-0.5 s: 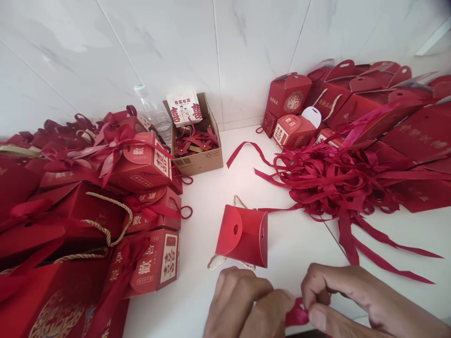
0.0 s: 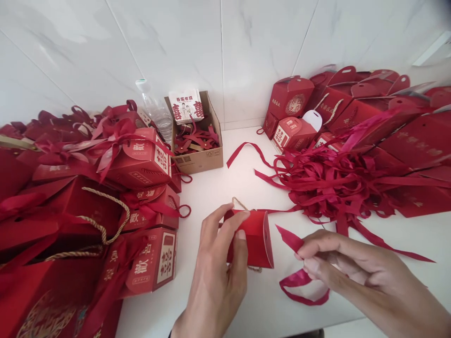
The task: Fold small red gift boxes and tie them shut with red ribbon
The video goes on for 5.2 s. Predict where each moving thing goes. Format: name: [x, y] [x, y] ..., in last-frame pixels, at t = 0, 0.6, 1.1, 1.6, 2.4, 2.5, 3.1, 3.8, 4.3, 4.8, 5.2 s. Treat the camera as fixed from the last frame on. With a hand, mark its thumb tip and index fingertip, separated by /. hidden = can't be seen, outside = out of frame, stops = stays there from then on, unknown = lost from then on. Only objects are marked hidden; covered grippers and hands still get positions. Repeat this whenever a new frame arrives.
small red gift box with gold cord handles: [249, 238] [254, 241] [254, 242] [254, 241] [250, 244] [251, 244] [260, 245] [268, 239] [271, 242] [266, 236] [265, 234]
red satin ribbon: [299, 272] [294, 266] [292, 259] [291, 258] [289, 278] [287, 278] [289, 291] [234, 247] [245, 247] [255, 247] [275, 232]
left hand: [234, 235]/[250, 216] [249, 240]/[264, 229] [256, 238]/[268, 228] [257, 235]/[268, 232] [243, 239]/[252, 241] [240, 242]/[246, 235] [234, 249]/[228, 228] [199, 247]/[206, 258] unknown
right hand: [300, 255]/[298, 259] [297, 250]/[292, 255] [294, 247]/[288, 255] [296, 250]/[289, 258] [259, 231]/[256, 243] [258, 232]/[255, 244] [246, 231]/[244, 244] [272, 239]/[256, 211] [287, 239]/[280, 206] [300, 235]/[292, 227] [312, 229]/[307, 213]

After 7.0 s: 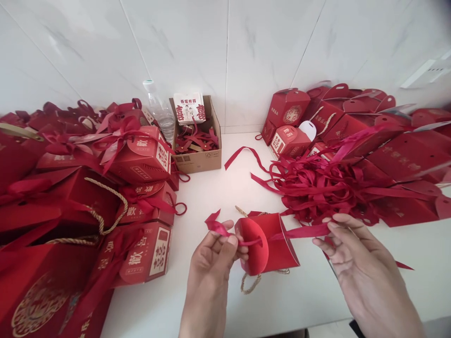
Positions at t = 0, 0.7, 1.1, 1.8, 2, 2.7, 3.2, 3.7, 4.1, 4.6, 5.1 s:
small red gift box with gold cord handles: [266, 243] [265, 248] [266, 253] [263, 253] [265, 254] [263, 256] [263, 251] [259, 248] [263, 249] [268, 252] [268, 252]
red satin ribbon: [271, 238] [284, 242] [282, 232] [257, 211] [257, 208] [262, 218] [263, 221] [259, 241] [260, 245] [263, 248] [263, 247]
left hand: [237, 231]/[234, 230] [251, 215]/[242, 212] [244, 196]/[249, 221] [258, 207]/[256, 240] [274, 214]/[271, 224] [254, 223]/[268, 225] [259, 220]/[269, 222] [221, 235]/[232, 244] [233, 246]/[235, 241] [223, 244]/[227, 248] [220, 244]/[226, 248]
right hand: [330, 218]/[338, 218] [322, 218]/[323, 213] [303, 211]/[294, 208] [272, 220]/[255, 196] [273, 217]/[258, 197] [267, 215]/[254, 216] [272, 212]/[275, 224] [301, 224]/[302, 228] [292, 236]/[283, 225] [287, 240]/[285, 240] [296, 241]/[295, 235]

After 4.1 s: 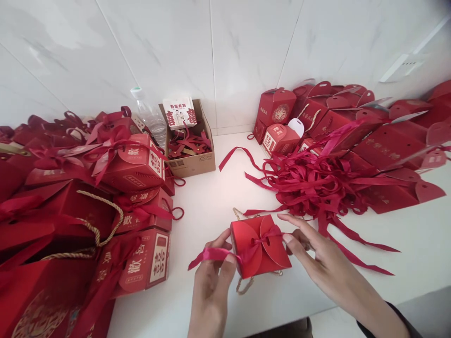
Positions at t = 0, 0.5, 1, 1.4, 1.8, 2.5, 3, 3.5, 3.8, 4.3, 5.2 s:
small red gift box with gold cord handles: [259, 246] [264, 249] [264, 249] [267, 247] [270, 249] [270, 251] [270, 250] [273, 248] [275, 242] [277, 244] [269, 240]
red satin ribbon: [256, 242] [259, 246] [260, 245] [263, 243] [268, 243] [266, 245] [268, 244] [270, 242] [265, 215] [267, 214] [272, 226]
left hand: [230, 246]/[233, 241] [221, 245]/[225, 249] [218, 245]/[224, 248] [250, 241]/[250, 244] [256, 238]/[257, 250] [237, 235]/[244, 240] [247, 236]/[250, 232] [227, 217]/[230, 215] [255, 191]/[259, 193] [253, 179]/[250, 171] [263, 243]/[272, 235]
right hand: [286, 232]/[278, 221] [281, 235]/[280, 236] [290, 235]/[289, 230] [296, 228]/[293, 229] [288, 236]/[282, 229] [284, 237]/[286, 246] [285, 237]/[289, 251] [295, 229]/[288, 227] [280, 215]/[263, 195] [289, 208]/[278, 175] [282, 234]/[277, 236]

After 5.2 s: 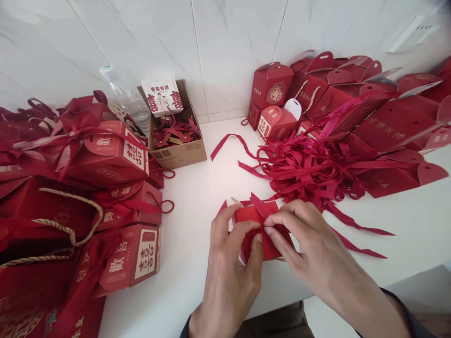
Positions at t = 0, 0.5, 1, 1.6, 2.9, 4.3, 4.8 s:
small red gift box with gold cord handles: [259, 232] [257, 230] [260, 232] [262, 235] [263, 241] [281, 245] [259, 232]
red satin ribbon: [261, 218] [259, 218] [269, 221] [271, 225] [267, 234] [279, 180] [258, 228]
left hand: [252, 235]/[261, 227] [250, 232]/[259, 230] [256, 234]/[262, 229] [255, 236]/[258, 241] [208, 244]/[217, 264] [281, 197]/[283, 207] [212, 230]/[207, 219]
right hand: [272, 225]/[267, 228] [271, 225]/[269, 233] [283, 225]/[280, 233] [284, 227]/[282, 234] [292, 238]/[290, 229] [291, 193]/[291, 197] [295, 206]/[289, 196]

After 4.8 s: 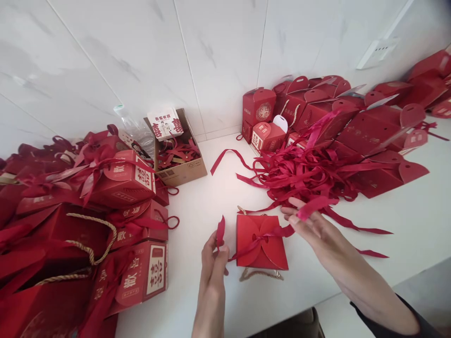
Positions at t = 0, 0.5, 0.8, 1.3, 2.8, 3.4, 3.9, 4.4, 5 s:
small red gift box with gold cord handles: [261, 241] [261, 232] [264, 230] [266, 243] stops
red satin ribbon: [259, 238] [259, 227] [262, 223] [268, 235] [268, 233] [266, 233] [261, 234] [262, 225] [265, 229]
left hand: [217, 242]/[212, 233] [225, 253]/[225, 238] [245, 221]/[247, 218] [241, 228]/[249, 237] [254, 229]/[258, 233] [242, 222]/[250, 239] [261, 242]/[263, 244] [248, 226]/[251, 226] [250, 227]/[255, 225]
right hand: [288, 213]/[285, 204] [289, 238]/[289, 248] [288, 216]/[290, 235] [285, 221]/[290, 230] [290, 226]/[284, 225] [286, 228]/[278, 224] [270, 228]/[268, 231] [283, 223]/[269, 218] [279, 232]/[274, 234]

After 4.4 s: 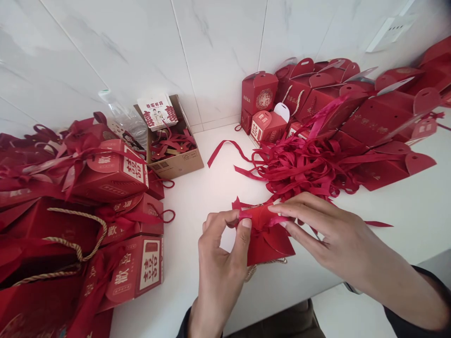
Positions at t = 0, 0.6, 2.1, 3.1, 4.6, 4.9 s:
small red gift box with gold cord handles: [266, 236] [266, 235] [269, 241] [273, 251] [272, 251] [276, 254]
red satin ribbon: [261, 219] [264, 223] [257, 231] [265, 220] [264, 220] [273, 229]
left hand: [245, 220]/[249, 220] [248, 221]/[253, 218] [264, 226]/[276, 231] [269, 219]/[276, 221] [266, 217]/[274, 227] [267, 224]/[281, 235]
right hand: [284, 216]/[268, 211] [279, 226]/[273, 228] [269, 224]/[255, 219] [277, 214]/[269, 218] [278, 220]/[269, 217] [277, 225]/[263, 225]

